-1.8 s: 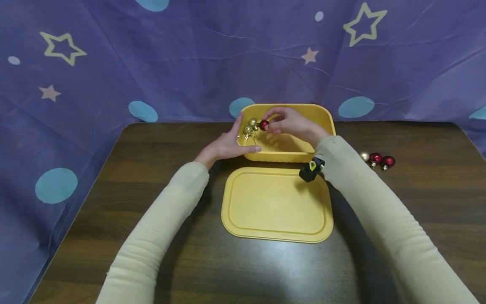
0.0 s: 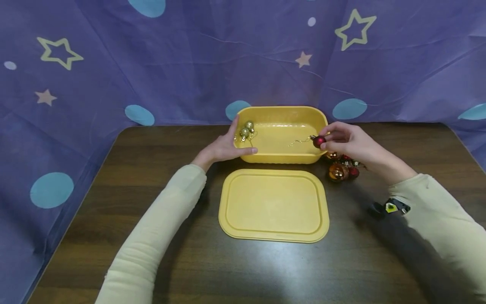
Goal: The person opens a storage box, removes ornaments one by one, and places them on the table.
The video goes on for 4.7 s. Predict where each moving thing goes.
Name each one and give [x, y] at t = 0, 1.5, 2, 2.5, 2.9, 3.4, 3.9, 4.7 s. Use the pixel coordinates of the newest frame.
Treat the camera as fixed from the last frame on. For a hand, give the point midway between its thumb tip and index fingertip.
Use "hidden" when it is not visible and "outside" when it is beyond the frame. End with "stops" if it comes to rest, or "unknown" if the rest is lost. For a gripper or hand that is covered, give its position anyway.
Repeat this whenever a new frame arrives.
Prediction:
small red ball ornament: [319, 141] [366, 171] stops
right hand: [316, 141] [362, 171] [359, 171] [365, 171] [367, 165] [349, 152] [321, 136] [262, 144]

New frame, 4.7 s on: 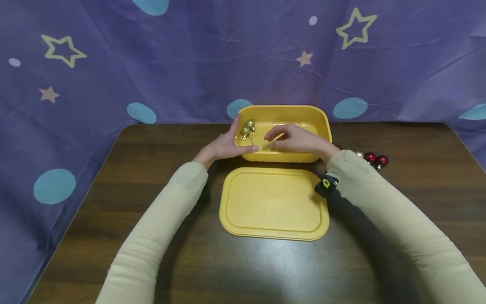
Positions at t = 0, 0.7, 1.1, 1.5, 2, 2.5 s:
textured gold ball ornament: [245, 131] [245, 131] [245, 143] [247, 143] [254, 137] [262, 134]
right hand: [263, 143] [240, 132] [240, 142] [244, 143] [249, 136] [258, 134]

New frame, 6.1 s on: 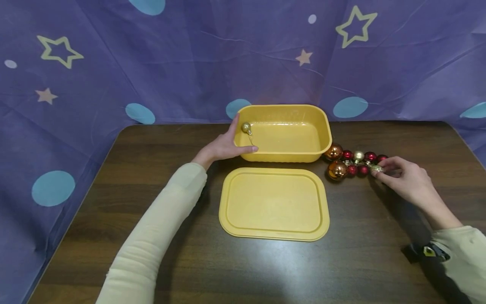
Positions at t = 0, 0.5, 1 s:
right hand: [370, 169] [373, 168] [370, 154]

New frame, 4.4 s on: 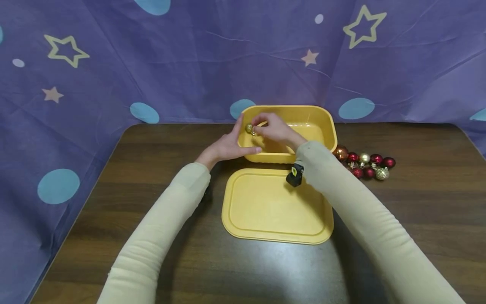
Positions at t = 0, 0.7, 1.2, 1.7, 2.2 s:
shiny gold ball ornament: [250, 129] [249, 132] [248, 138] [255, 129] [269, 126]
right hand: [246, 127] [244, 130] [245, 136] [248, 129] [261, 126]

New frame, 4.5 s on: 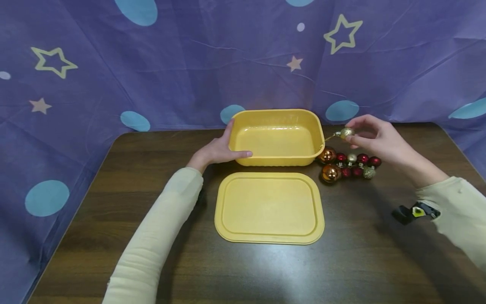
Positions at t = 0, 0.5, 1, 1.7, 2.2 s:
shiny gold ball ornament: [347, 134] [363, 141] [375, 150] [384, 169] [381, 173]
right hand: [341, 133] [356, 142] [368, 149] [380, 167] [377, 172]

